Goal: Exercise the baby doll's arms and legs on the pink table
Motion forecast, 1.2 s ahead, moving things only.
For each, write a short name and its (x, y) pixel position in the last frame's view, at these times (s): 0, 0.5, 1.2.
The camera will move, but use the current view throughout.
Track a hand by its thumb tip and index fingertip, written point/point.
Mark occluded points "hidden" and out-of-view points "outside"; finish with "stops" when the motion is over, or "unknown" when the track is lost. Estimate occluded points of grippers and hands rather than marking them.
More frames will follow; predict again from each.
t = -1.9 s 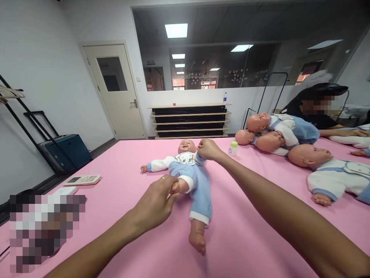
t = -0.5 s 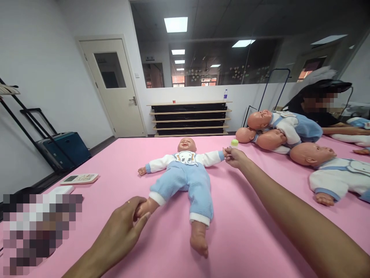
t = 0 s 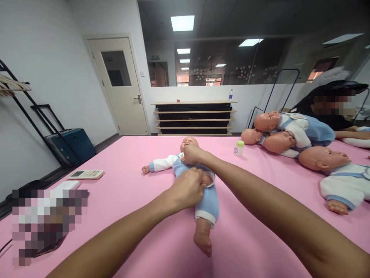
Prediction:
left hand: (201, 183)/(199, 186) (172, 201)/(169, 203) (150, 215)/(150, 210)
right hand: (182, 162)/(186, 160) (205, 145)/(209, 148) (230, 153)/(233, 156)

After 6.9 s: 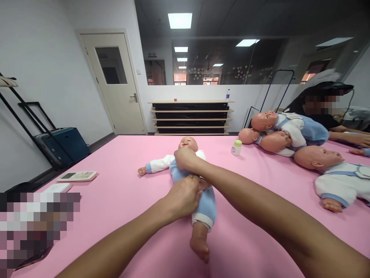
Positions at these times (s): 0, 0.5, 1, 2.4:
left hand: (200, 189)/(200, 190) (147, 234)/(143, 239) (151, 234)/(148, 239) unknown

